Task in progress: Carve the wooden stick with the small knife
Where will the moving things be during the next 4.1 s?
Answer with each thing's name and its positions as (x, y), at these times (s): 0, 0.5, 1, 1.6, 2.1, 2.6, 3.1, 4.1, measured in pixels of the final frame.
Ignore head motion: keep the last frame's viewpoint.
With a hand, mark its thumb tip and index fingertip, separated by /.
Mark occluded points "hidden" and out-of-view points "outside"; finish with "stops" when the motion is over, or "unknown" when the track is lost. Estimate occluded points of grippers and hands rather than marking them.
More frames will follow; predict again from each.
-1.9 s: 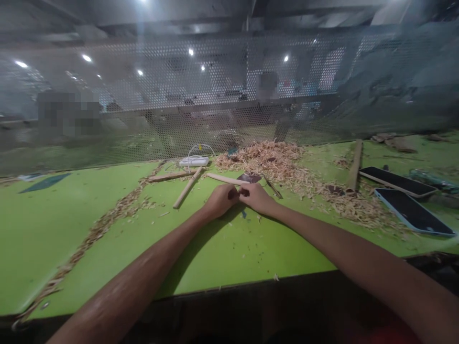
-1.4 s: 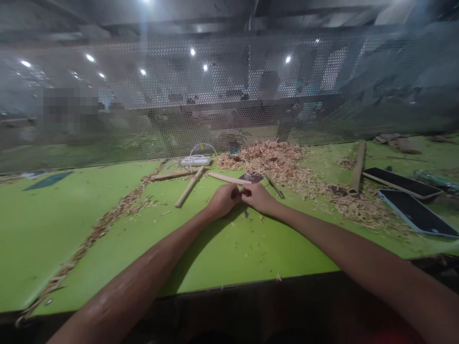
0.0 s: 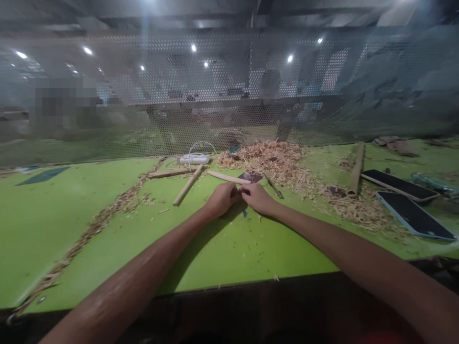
small pale wood shaving: (239, 189) (239, 188) (238, 189) (238, 189) (231, 191) (228, 189) (228, 189) (221, 181)
left hand: (234, 196)/(234, 197) (235, 193)/(235, 195) (234, 194)/(234, 196) (233, 195)/(234, 196) (233, 192)/(235, 193) (231, 188)/(233, 190) (234, 187)/(234, 190) (223, 182)/(227, 174)
right hand: (243, 193)/(241, 199) (243, 192)/(240, 198) (243, 193)/(239, 199) (242, 192)/(238, 199) (243, 189)/(241, 192) (246, 185)/(244, 188) (241, 186)/(240, 190) (266, 153)/(263, 155)

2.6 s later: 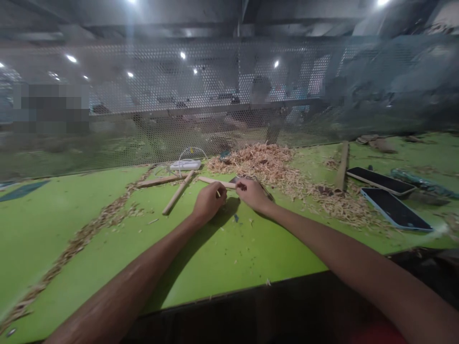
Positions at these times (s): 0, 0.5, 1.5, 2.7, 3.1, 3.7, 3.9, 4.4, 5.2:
small pale wood shaving: (219, 194) (219, 194) (212, 186) (213, 184) hidden hidden hidden hidden hidden
left hand: (222, 192)/(224, 195) (225, 192)/(226, 194) (214, 187)/(217, 178) (217, 184)/(218, 183) (220, 179)/(220, 174) (221, 183)/(219, 190) (218, 183)/(216, 189) (217, 185)/(217, 187) (220, 191)/(221, 193)
right hand: (237, 188)/(235, 191) (232, 190)/(231, 194) (255, 155)/(253, 157) (247, 149)/(248, 154) (237, 167)/(242, 172) (229, 182)/(227, 183) (230, 184)/(231, 189) (232, 183)/(232, 189) (226, 189)/(221, 190)

